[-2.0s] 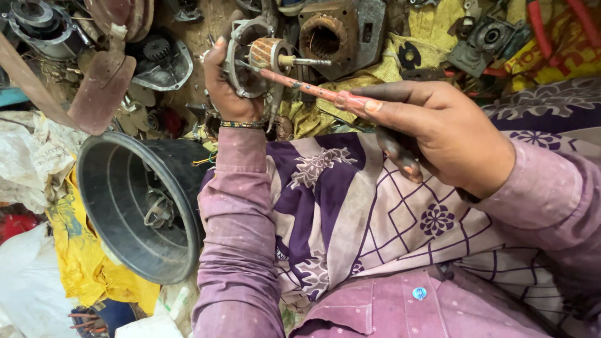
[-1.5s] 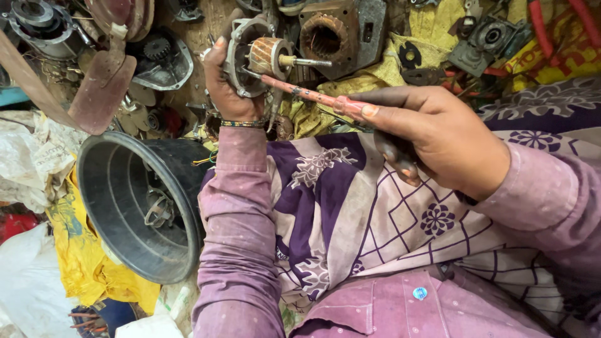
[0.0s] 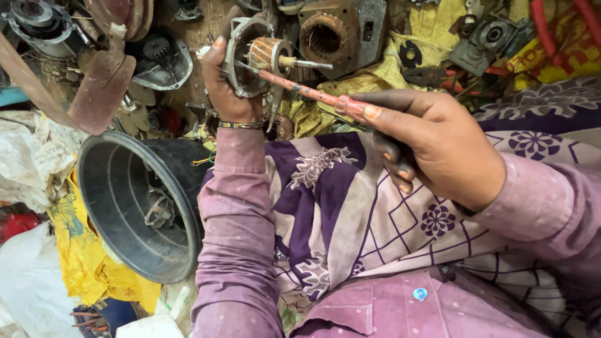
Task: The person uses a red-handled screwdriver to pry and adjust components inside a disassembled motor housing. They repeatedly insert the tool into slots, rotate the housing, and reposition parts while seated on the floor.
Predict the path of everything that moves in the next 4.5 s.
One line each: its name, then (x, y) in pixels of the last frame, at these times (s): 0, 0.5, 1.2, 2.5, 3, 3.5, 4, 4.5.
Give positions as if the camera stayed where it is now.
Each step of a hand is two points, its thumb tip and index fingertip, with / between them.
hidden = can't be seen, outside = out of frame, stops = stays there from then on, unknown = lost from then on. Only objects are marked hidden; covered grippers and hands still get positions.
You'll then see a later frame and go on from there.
red-handled screwdriver: (338, 102) (339, 94) (345, 99) (355, 85) (352, 84) (351, 87) (356, 95) (353, 90)
grey motor housing with rotor and shaft: (261, 56) (261, 58) (269, 60) (296, 81) (304, 85) stops
left hand: (215, 46)/(235, 10) (223, 46)/(241, 14) (237, 46)/(254, 18) (276, 44)/(290, 44) (287, 48)/(299, 43) (288, 46)/(298, 41) (285, 45)/(299, 43) (285, 46)/(299, 46)
right hand: (375, 115)/(348, 104) (363, 125)/(349, 86) (368, 116)/(361, 91) (371, 94)/(372, 76) (372, 92)/(364, 81) (374, 95)/(363, 80) (375, 104)/(379, 86) (371, 106)/(364, 82)

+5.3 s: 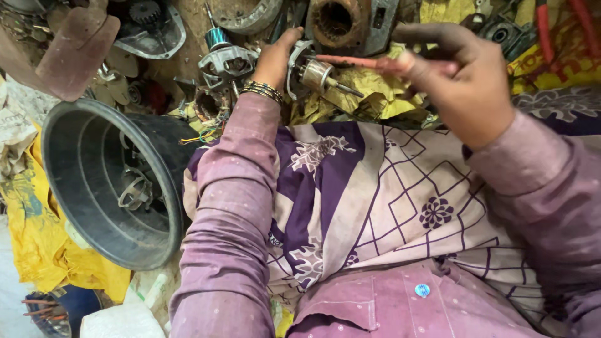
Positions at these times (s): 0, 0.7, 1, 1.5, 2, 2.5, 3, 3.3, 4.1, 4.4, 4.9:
left hand: (295, 31)/(304, 35) (293, 27)/(305, 37) (292, 26)/(304, 38) (292, 25)/(304, 35) (292, 24)/(303, 36) (290, 23)/(302, 34) (291, 22)/(303, 34) (291, 22)/(302, 36) (288, 21)/(299, 36) (288, 19)/(298, 31) (288, 19)/(294, 27)
right hand: (399, 65)/(397, 48) (400, 67)/(403, 58) (386, 80)/(395, 66) (400, 70)/(404, 58) (386, 75)/(401, 63) (389, 71)/(409, 60) (389, 75)/(407, 57) (406, 53)/(404, 61) (405, 84)/(419, 70) (396, 88)/(408, 72) (396, 88)/(407, 79)

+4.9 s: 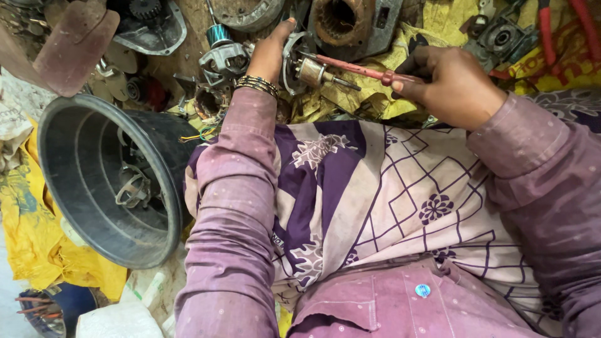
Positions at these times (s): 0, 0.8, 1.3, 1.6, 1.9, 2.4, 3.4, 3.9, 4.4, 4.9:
red-handled screwdriver: (377, 75) (380, 74) (380, 74) (383, 61) (381, 71) (387, 78) (390, 78) (415, 44) (420, 40) (422, 64)
grey motor housing with rotor and shaft: (303, 68) (304, 67) (305, 67) (308, 68) (306, 68) (309, 75) (321, 82) (312, 44) (291, 19) (381, 49)
left hand: (289, 21)/(294, 29) (289, 21)/(294, 28) (290, 21)/(297, 31) (292, 20)/(295, 35) (292, 21)/(299, 41) (302, 26)/(298, 45) (319, 39)/(315, 47) (317, 25)/outside outside (406, 66)/outside
right hand: (396, 89)/(406, 81) (398, 85)/(398, 80) (399, 84)/(398, 79) (402, 71)/(410, 63) (387, 78)/(404, 67) (390, 83)/(402, 73) (382, 84)/(394, 65) (395, 50)/(415, 42) (392, 51)/(414, 29) (399, 39)/(401, 58)

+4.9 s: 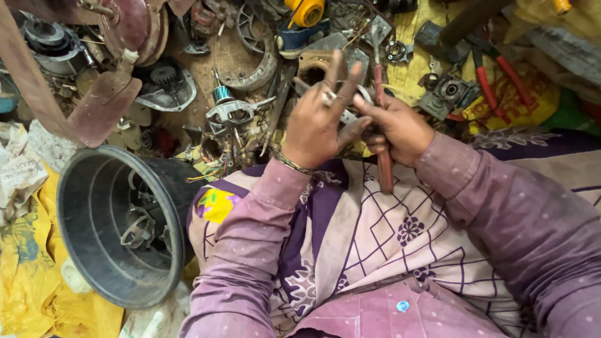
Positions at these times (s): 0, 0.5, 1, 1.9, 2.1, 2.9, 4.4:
red-handled screwdriver: (381, 117) (387, 111) (390, 93) (371, 132) (375, 133) (399, 86) (409, 75)
grey motor housing with rotor and shaft: (349, 106) (353, 107) (300, 99) (312, 98) (292, 92) (318, 94) (380, 110)
rusty square stator block: (319, 71) (319, 71) (319, 71) (319, 71) (319, 71) (319, 71) (323, 87)
left hand: (368, 118)/(354, 65) (354, 150)/(331, 61) (310, 139)/(289, 66) (275, 86)/(295, 69) (266, 97)/(257, 58) (343, 130)/(289, 46) (332, 105)/(311, 61)
right hand: (363, 99)/(365, 113) (371, 94)/(369, 100) (363, 121)/(364, 95) (346, 140)/(350, 103) (347, 131)/(349, 99) (365, 95)/(368, 90) (377, 107)/(391, 85)

